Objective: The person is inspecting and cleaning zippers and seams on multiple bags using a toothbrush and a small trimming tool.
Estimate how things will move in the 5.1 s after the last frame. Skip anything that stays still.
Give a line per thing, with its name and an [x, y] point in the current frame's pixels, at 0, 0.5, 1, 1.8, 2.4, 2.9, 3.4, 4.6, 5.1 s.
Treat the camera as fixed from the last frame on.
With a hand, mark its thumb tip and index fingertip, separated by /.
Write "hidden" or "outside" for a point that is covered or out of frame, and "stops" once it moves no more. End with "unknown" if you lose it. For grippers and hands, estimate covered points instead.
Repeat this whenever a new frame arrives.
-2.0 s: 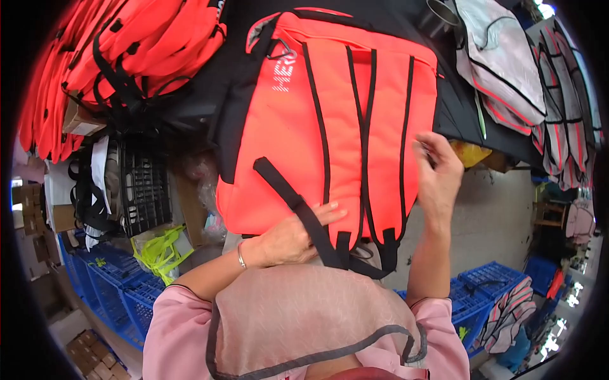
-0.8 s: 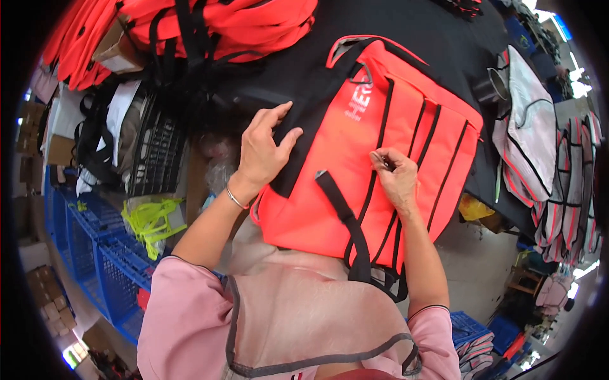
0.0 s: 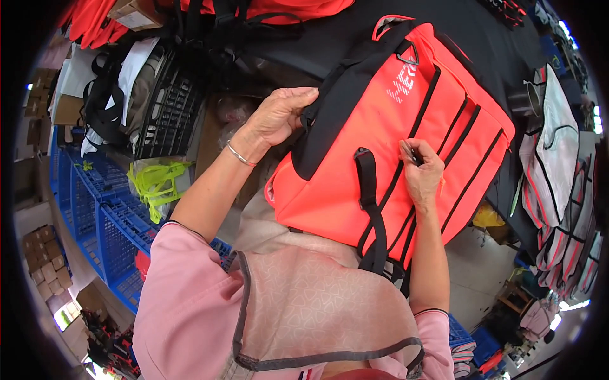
neon red backpack with black trim: [395, 147] [393, 151] [396, 141] [395, 140] [399, 138] [406, 136] [403, 136] [403, 149] [406, 146]
black thread snips with orange cord: [412, 153] [413, 150] [340, 87] [327, 101] [348, 91] [382, 85] [361, 71] [370, 98] [371, 112]
left hand: [314, 90]/[326, 96] [308, 108]/[303, 99] [297, 106]/[303, 105] [296, 110]/[311, 112] [306, 111]/[317, 118] [335, 71]/[321, 60] [324, 85]/[324, 82] [317, 178]/[303, 148] [318, 165]/[302, 121]
right hand: [402, 149]/[404, 144] [403, 144]/[403, 141] [324, 102]/[344, 95] [307, 112]/[334, 103] [329, 86]/[339, 98] [366, 77]/[359, 88] [342, 71]/[349, 91] [345, 99]/[349, 114] [348, 108]/[348, 125]

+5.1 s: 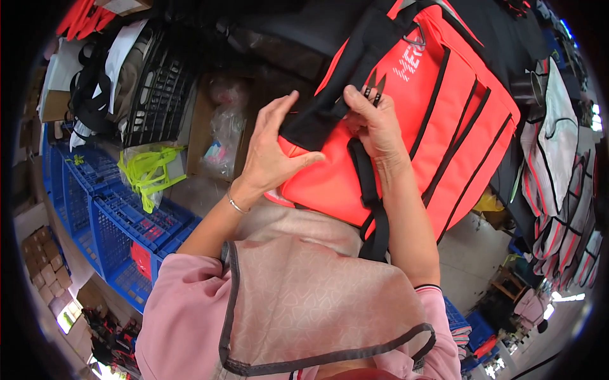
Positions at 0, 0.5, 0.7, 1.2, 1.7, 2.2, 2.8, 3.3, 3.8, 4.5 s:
neon red backpack with black trim: [411, 128] [403, 121] [400, 119] [398, 116] [406, 119] [404, 124] [393, 120] [399, 124] [404, 117] [385, 117]
black thread snips with orange cord: [374, 91] [408, 93] [399, 90] [393, 87] [462, 101] [522, 145] [511, 129] [512, 138] stops
green and white toothbrush: [517, 180] [517, 180] [517, 180] [517, 180] [517, 180] [517, 180] [517, 180] [521, 181] [518, 175] [553, 130]
left hand: [317, 147]/[300, 100] [326, 66]/[322, 51] [316, 58]/[318, 57] [314, 60]/[317, 57] [324, 57]/[327, 55] [305, 46]/[308, 51] [287, 45]/[291, 46] [293, 41]/[301, 49] [304, 57]/[295, 45] [266, 69]/[278, 71]
right hand: [350, 87]/[350, 105] [387, 83]/[371, 97] [379, 83]/[364, 98] [372, 85]/[358, 99] [440, 100]/[434, 86] [516, 140]/[519, 134] [500, 132]/[509, 129] [514, 181]/[517, 179] [511, 181]/[516, 178] [548, 149]/[551, 142]

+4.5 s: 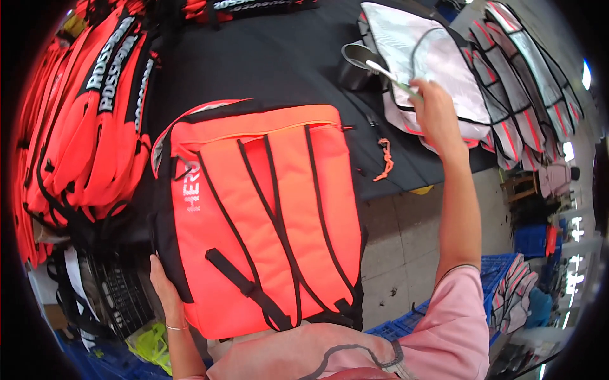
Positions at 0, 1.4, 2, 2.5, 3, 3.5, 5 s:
neon red backpack with black trim: [259, 218] [256, 216] [244, 220] [246, 221] [249, 222] [248, 224] [228, 232]
green and white toothbrush: [396, 81] [371, 68] [343, 109] [284, 146] [296, 146] [283, 140] [172, 189]
left hand: [152, 256]/[164, 246] [197, 285]/[166, 264] [310, 166]/[290, 129] unknown
right hand: [417, 96]/[416, 86] [401, 78]/[396, 70] [371, 117]/[369, 112] [314, 139]/[321, 135] [328, 140]/[335, 136] [327, 132]/[332, 127] [235, 178]/[223, 162]

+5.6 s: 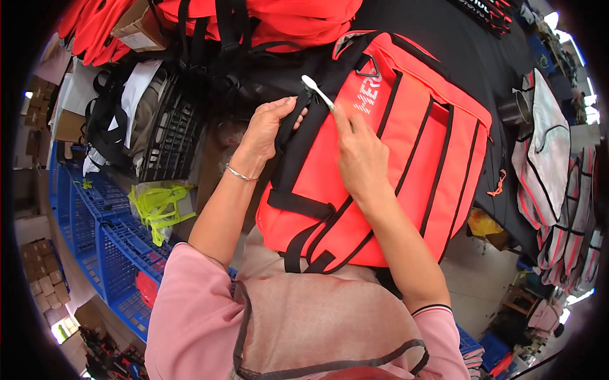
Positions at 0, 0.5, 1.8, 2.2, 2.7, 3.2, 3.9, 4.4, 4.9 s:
green and white toothbrush: [324, 99] [321, 113] [296, 150] [295, 158] [292, 150] [304, 133] [387, 75] [433, 69] [517, 209]
left hand: [294, 98]/[303, 102] [293, 102]/[302, 107] [295, 160]/[298, 152] [294, 160]/[296, 147] [295, 160]/[296, 148] [295, 158]/[295, 146] [298, 156]/[281, 140] [290, 168]/[273, 140] [270, 176]/[269, 153]
right hand: [352, 140]/[341, 106] [344, 149]/[339, 119] [327, 178]/[319, 153] [328, 186]/[316, 157] [329, 179]/[317, 155] [340, 163]/[327, 144] [400, 102]/[399, 92] [447, 104]/[449, 90] [507, 227]/[512, 221]

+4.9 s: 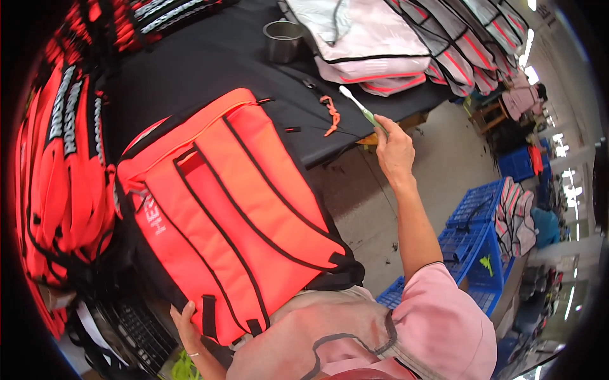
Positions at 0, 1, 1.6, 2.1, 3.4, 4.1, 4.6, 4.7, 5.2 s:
neon red backpack with black trim: [233, 218] [225, 221] [225, 59] [182, 89] [207, 203] [213, 231] [165, 129] [103, 95] [30, 168]
left hand: [191, 304]/[179, 289] [179, 295]/[161, 281] [109, 220]/[98, 208] [41, 240]/[41, 215] [117, 268]/[127, 259] [191, 311]/[179, 294] unknown
right hand: [381, 128]/[380, 118] [287, 145]/[298, 123] [441, 41]/[418, 32] outside [346, 80]/[333, 83] [299, 193]/[305, 152] [369, 26]/outside outside [44, 89]/[56, 82]

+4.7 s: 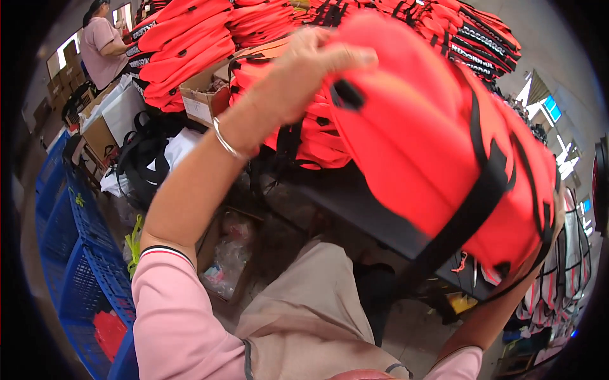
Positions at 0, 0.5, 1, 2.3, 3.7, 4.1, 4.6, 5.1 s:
neon red backpack with black trim: [447, 152] [320, 63] [308, 68] [361, 72] stops
pale pink inside-out bag: [511, 225] [511, 225] [511, 225] [508, 223] [494, 234] [396, 239] [402, 247] [389, 221]
left hand: [364, 59]/[365, 54] [242, 32]/[238, 39] [237, 24]/[236, 26] [226, 182]/[228, 176] [382, 132]/[391, 125] [278, 174]/[289, 175] [267, 212]/[281, 218] [316, 256]/[313, 244]
right hand: [536, 194]/[544, 179] [385, 62]/[385, 69] [383, 58]/[382, 63] [490, 224]/[489, 226] [560, 276]/[558, 263] [529, 223]/[521, 221] [462, 253]/[447, 253] [459, 251]/[464, 246]

